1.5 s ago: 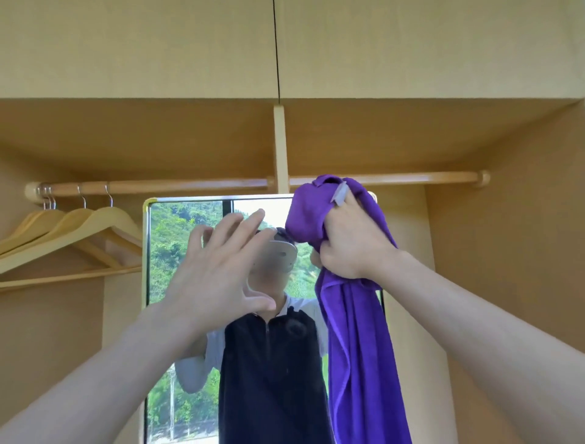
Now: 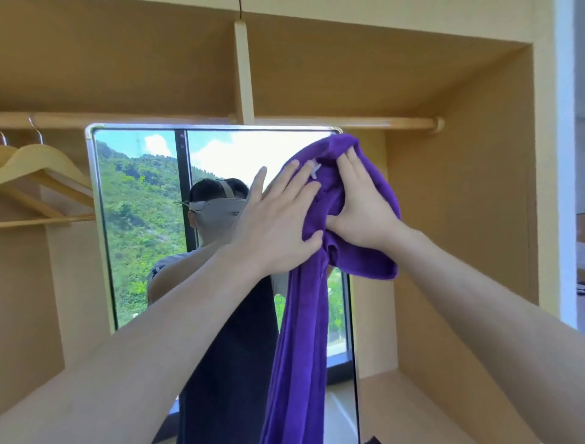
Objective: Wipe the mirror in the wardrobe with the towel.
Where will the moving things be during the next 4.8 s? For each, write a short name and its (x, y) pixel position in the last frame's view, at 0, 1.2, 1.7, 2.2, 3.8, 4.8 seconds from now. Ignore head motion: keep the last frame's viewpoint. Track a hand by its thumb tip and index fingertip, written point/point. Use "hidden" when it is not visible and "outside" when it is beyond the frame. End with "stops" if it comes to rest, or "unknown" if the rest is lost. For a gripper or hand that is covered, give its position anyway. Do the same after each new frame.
purple towel: (315, 261) (336, 414) (328, 438) outside (253, 281) (267, 408)
left hand: (322, 231)/(317, 182) (319, 432)/(303, 377) outside/(279, 403) outside/(206, 395) (230, 204)/(192, 162) (272, 335)/(252, 284)
right hand: (313, 209)/(329, 152) (336, 414)/(343, 362) outside/(336, 388) outside/(253, 424) (288, 192)/(286, 147) (299, 330)/(311, 295)

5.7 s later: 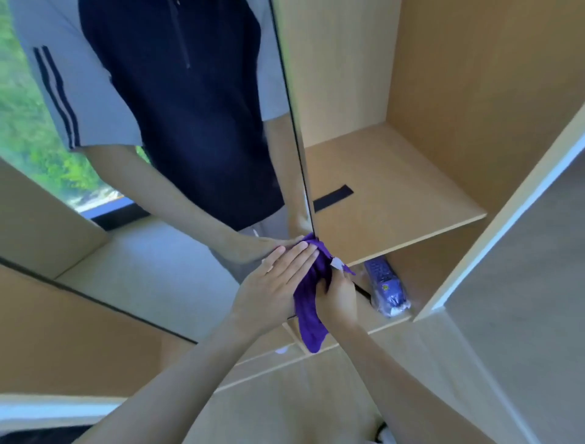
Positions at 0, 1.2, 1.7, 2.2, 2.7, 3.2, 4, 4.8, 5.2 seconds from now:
purple towel: (313, 288) hidden hidden (190, 351) (138, 320) (93, 257) outside hidden hidden

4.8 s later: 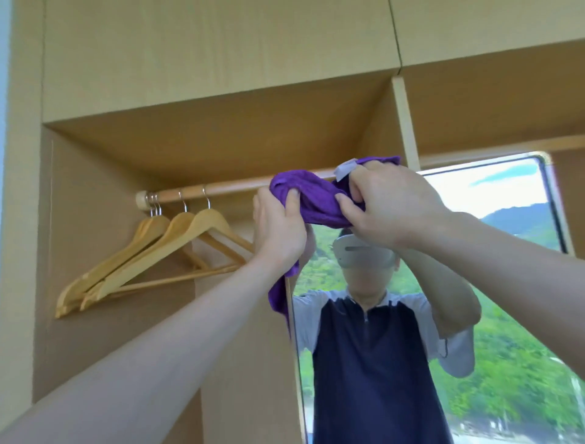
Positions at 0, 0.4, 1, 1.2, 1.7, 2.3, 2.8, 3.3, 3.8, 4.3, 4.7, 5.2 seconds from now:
purple towel: (315, 200) (346, 188) (382, 186) (350, 188) (311, 217) (297, 282) outside outside outside outside outside outside
full-length framed mirror: (439, 375) (439, 375) (439, 375) (439, 375) (439, 375) (439, 375) (439, 375) (439, 375) (439, 375) (439, 375) (439, 375) outside
left hand: (289, 187)/(284, 194) (333, 163)/(318, 190) (367, 165)/(341, 182) (337, 162)/(314, 183) (284, 199)/(294, 225) (290, 298)/(305, 326) outside outside outside outside outside outside
right hand: (337, 194)/(360, 194) (379, 173)/(402, 185) (421, 173)/(436, 183) (378, 177)/(393, 184) (337, 209)/(351, 203) (338, 280)/(339, 264) outside outside outside outside outside outside

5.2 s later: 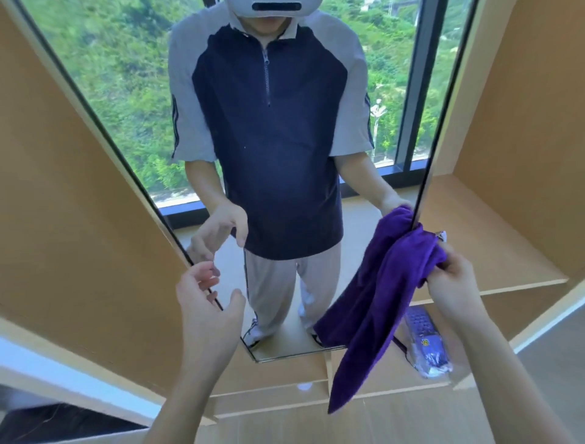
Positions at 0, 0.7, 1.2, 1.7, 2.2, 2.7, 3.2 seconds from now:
purple towel: (388, 293) (404, 325) (388, 374) (345, 425) (296, 414) (283, 380) (301, 352)
full-length framed mirror: (274, 151) (307, 150) (332, 164) (325, 200) (290, 194) (290, 175) (286, 146)
left hand: (236, 289)/(219, 266) (242, 267)/(208, 236) (267, 275)/(219, 226) (290, 340)/(277, 256) (263, 395)/(282, 288) (304, 330)/(298, 267) (301, 274)/(290, 229)
right hand: (426, 273)/(416, 268) (429, 313)/(420, 310) (431, 375)/(417, 366) (388, 439)/(371, 415) (330, 419)/(307, 395) (320, 379)/(296, 352) (328, 343)/(311, 335)

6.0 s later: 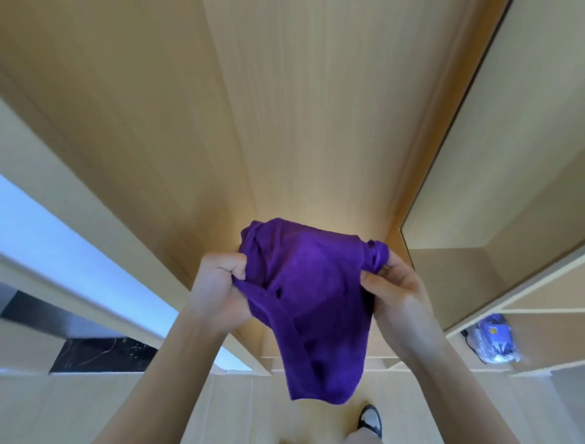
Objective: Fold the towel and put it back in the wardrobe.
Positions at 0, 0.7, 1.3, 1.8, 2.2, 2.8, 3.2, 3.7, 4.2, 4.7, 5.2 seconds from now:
purple towel: (315, 298) (343, 274) (310, 296) (335, 291) (341, 298) (351, 286) (363, 293) (383, 274) (401, 259) (350, 274) (351, 286)
left hand: (254, 277)/(254, 267) (261, 225)/(270, 220) (248, 208)/(247, 211) (290, 237)/(270, 218) (253, 240)/(252, 242) (262, 238)/(270, 246) (302, 233)/(300, 262) (390, 269)/(391, 244) (370, 229)/(391, 232) (334, 247)/(355, 244) (305, 257)/(321, 264)
right hand: (355, 278)/(351, 263) (418, 252)/(417, 255) (406, 299)/(399, 308) (423, 272)/(450, 258) (431, 284)/(426, 275) (440, 256)/(453, 264) (402, 262)/(410, 263) (412, 233)/(381, 243) (424, 247)/(414, 247) (384, 274)/(381, 278) (391, 247)/(392, 255)

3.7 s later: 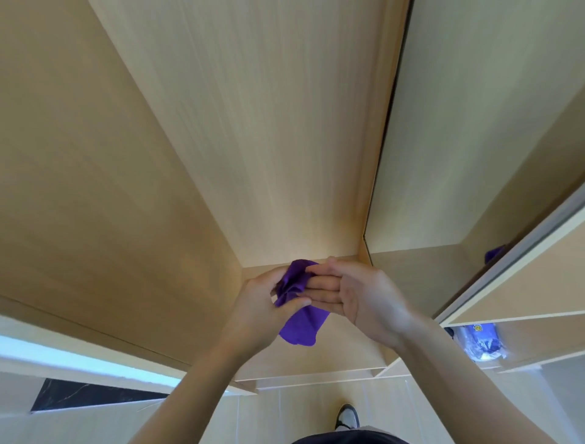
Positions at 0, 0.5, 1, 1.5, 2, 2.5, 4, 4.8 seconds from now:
purple towel: (300, 307) (307, 293) (273, 306) (276, 319) (263, 349) (253, 268) (283, 285) (301, 270)
left hand: (309, 300)/(310, 272) (275, 263)/(295, 265) (245, 283)/(264, 278) (227, 292)/(241, 299) (228, 301)/(234, 303) (183, 226)/(249, 232) (255, 292)/(258, 288) (275, 301)/(279, 291)
right hand: (321, 263)/(303, 271) (355, 267)/(345, 268) (320, 298)/(317, 303) (319, 271)/(320, 280) (307, 340)/(314, 301) (294, 257)/(280, 246) (315, 293)/(308, 288) (332, 302)/(325, 291)

